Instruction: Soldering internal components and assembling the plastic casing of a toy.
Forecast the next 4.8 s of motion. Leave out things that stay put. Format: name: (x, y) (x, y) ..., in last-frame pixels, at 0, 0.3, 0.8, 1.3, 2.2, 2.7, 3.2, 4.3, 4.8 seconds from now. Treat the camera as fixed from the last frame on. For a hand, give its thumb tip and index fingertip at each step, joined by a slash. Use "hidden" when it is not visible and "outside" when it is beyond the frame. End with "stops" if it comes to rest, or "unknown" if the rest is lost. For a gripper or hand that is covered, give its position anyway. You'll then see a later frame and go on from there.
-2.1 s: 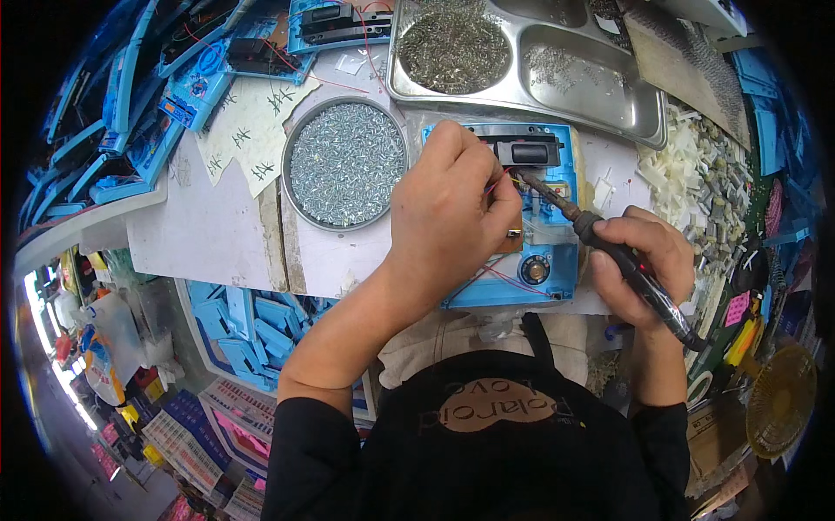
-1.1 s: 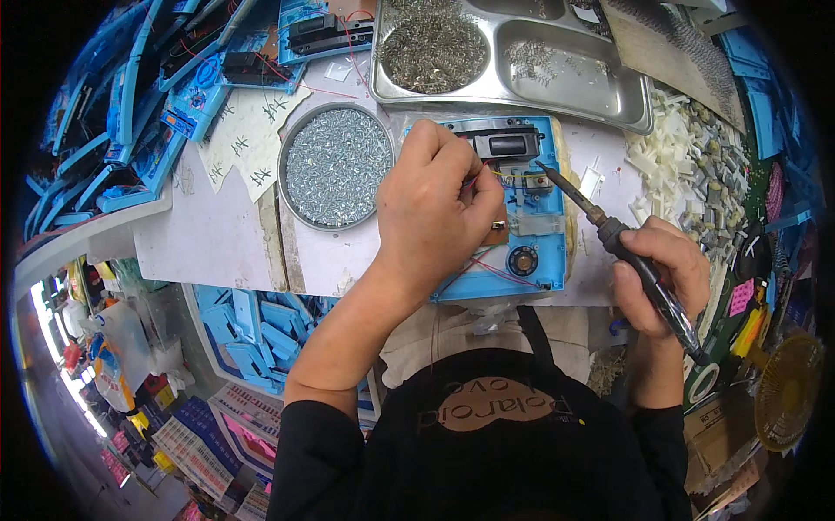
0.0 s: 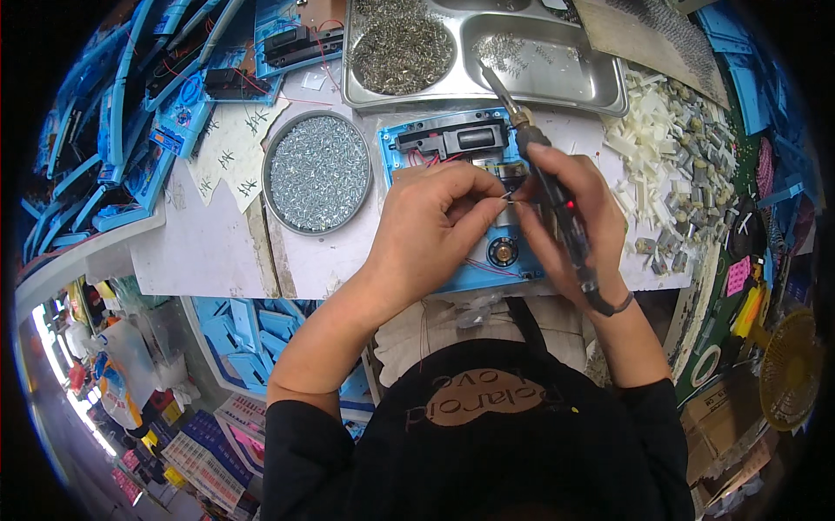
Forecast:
black soldering iron: (548, 189) (647, 257) (611, 291) (614, 292) (622, 293) (619, 292) (613, 291) (642, 300) (657, 293)
left hand: (496, 208)/(492, 199) (488, 236)/(495, 226) (486, 241)/(496, 229) (485, 239)/(494, 229) (482, 250)/(499, 236) (484, 253)/(495, 237) (482, 250)/(502, 236) (483, 253)/(499, 240) (494, 269)/(509, 250)
right hand: (527, 205)/(530, 146) (631, 273)/(646, 236) (594, 293)/(592, 276) (594, 291)/(595, 276) (604, 297)/(608, 278) (602, 298)/(604, 279) (593, 293)/(596, 276) (624, 298)/(637, 274) (646, 295)/(655, 270)

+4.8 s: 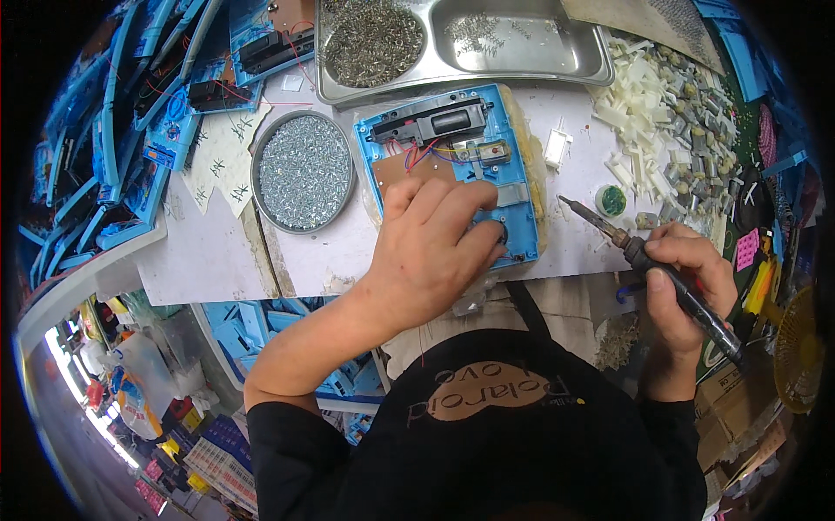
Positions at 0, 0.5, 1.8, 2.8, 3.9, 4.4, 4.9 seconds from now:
black soldering iron: (658, 271) (792, 302) hidden hidden hidden hidden hidden
blue plastic back cover: hidden hidden hidden hidden hidden (781, 170) (738, 150)
left hand: (486, 254)/(499, 233) (441, 245)/(436, 217) (468, 183)/(464, 162) (472, 176)/(481, 159) (457, 157)/(446, 136) (453, 133)/(444, 89) (464, 139)/(450, 94)
right hand: (645, 274)/(654, 246) (798, 292)/(798, 281) (516, 160)/(531, 152) (510, 153)/(536, 151) (537, 181)/(548, 169) (795, 177)/(788, 146) unknown

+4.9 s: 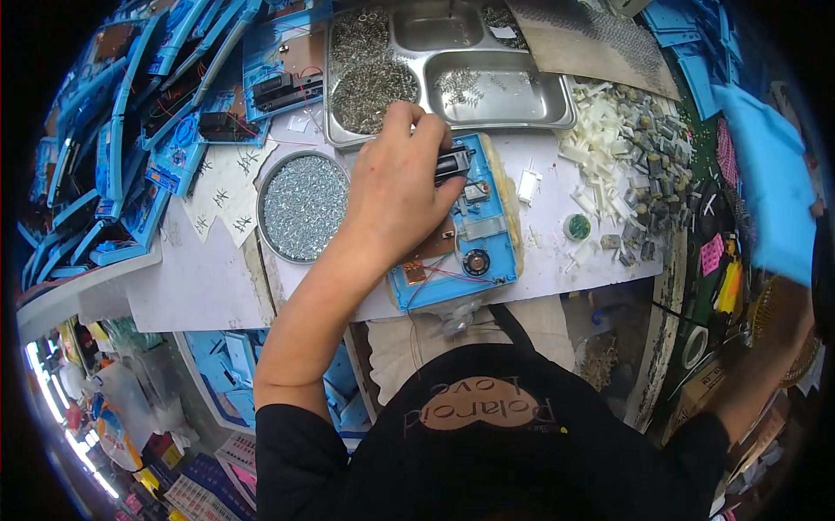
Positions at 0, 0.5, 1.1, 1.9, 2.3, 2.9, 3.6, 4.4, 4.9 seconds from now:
blue plastic back cover: (690, 166) (444, 171) (439, 223) (432, 226) stops
left hand: (451, 180)/(441, 141) (388, 199)/(365, 140) (409, 243)/(375, 193) (353, 240)/(338, 214) (315, 225)/(309, 223) (356, 206)/(351, 199) (377, 210)/(376, 195) (317, 210)/(311, 210) (307, 208)/(303, 211)

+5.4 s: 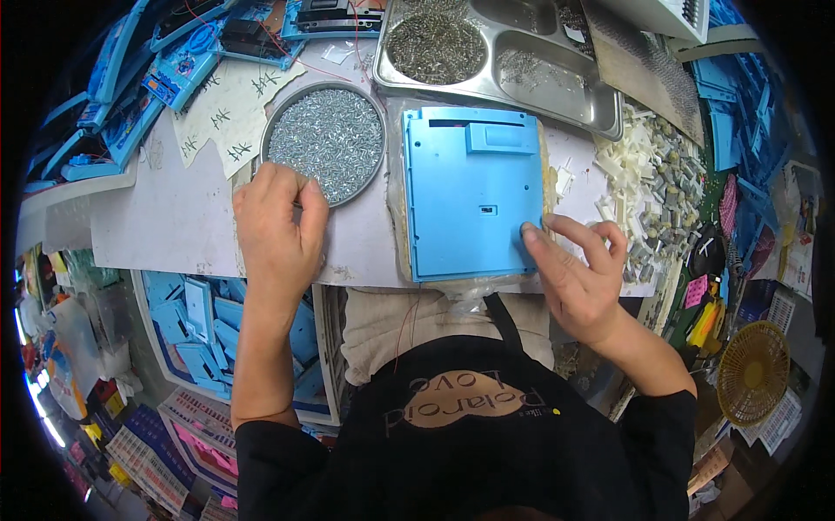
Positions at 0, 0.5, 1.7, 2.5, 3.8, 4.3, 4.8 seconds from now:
dark gray electric screwdriver: hidden hidden (721, 183) (693, 228) (677, 336) (707, 276) (723, 146)
left hand: (312, 186)/(305, 196) (304, 199)/(297, 208) (488, 253)/(489, 237) (343, 157)/(335, 153) (479, 238)/(464, 231) (477, 247)/(462, 238) (479, 251)/(466, 239)
right hand: (544, 261)/(532, 234) (534, 237)/(545, 211) (757, 225)/(713, 98) (702, 270)/(677, 190) (587, 341)/(615, 322) (608, 295)/(622, 257) (665, 125)/(656, 120)

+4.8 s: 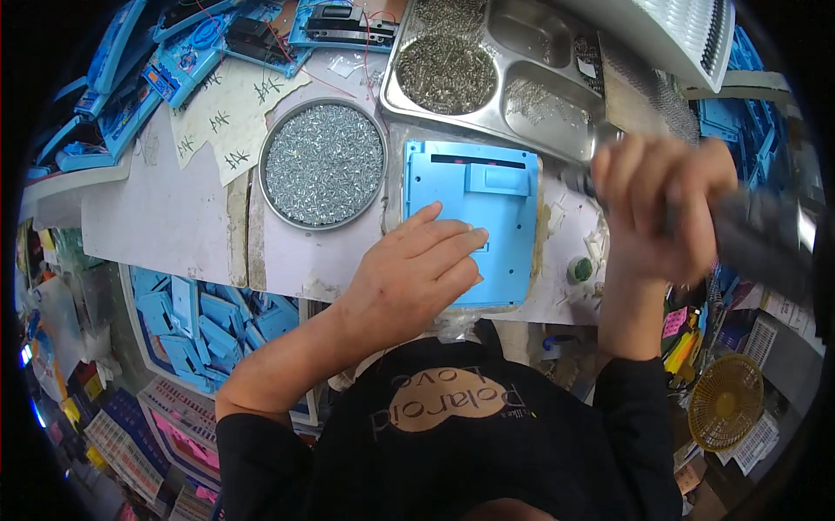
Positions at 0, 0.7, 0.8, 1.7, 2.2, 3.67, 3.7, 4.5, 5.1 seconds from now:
dark gray electric screwdriver: (718, 224) (706, 257) (681, 311) (640, 347) (632, 344) (559, 89) (573, 101) (518, 358) (520, 327)
left hand: (469, 284)/(458, 273) (473, 276)/(476, 263) (469, 276)/(471, 263) (447, 283)/(443, 270) (441, 284)/(441, 271) (450, 279)/(441, 274) (450, 278)/(440, 272) (424, 258)/(422, 251) (369, 218)/(358, 198)
right hand: (667, 214)/(659, 200) (736, 292)/(715, 229) (704, 396)/(697, 318) (623, 454)/(622, 361) (608, 461)/(616, 365) (439, 80)/(469, 92) (422, 99)/(457, 104) (537, 442)/(499, 318) (486, 389)/(491, 262)

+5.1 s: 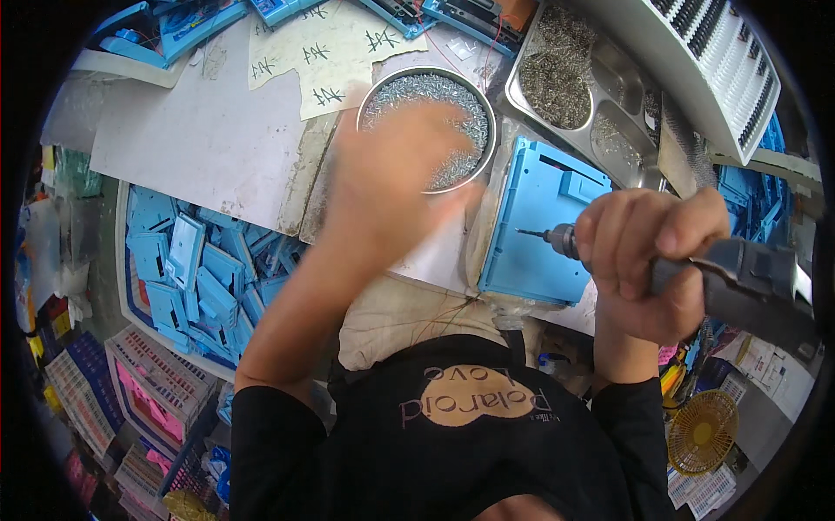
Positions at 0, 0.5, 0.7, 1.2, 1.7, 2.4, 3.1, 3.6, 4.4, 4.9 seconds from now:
blue plastic back cover: (544, 224) (544, 224) (544, 224) (544, 224) (544, 224) (544, 224) (544, 224) (552, 227) (157, 321) hidden
dark gray electric screwdriver: (698, 274) (640, 296) (626, 308) (672, 342) (588, 396) (680, 140) (738, 293) (712, 330) (763, 276) (779, 222)
left hand: (464, 193)/(462, 171) (423, 162)/(411, 165) (464, 223)/(460, 216) (475, 266)/(494, 254) (427, 234)/(469, 208) (530, 268)/(546, 231) (510, 257)/(543, 231) (522, 247)/(551, 214) (171, 277)/(151, 298) (449, 25)/(471, 8)
right hand: (686, 311)/(667, 238) (552, 301)/(572, 261) (520, 303)/(556, 272) (628, 399)/(636, 318) (499, 375)/(522, 356) (607, 109)/(606, 105) (711, 254)/(705, 240) (689, 317)/(678, 295) (762, 258)/(757, 239) (756, 240)/(788, 217)

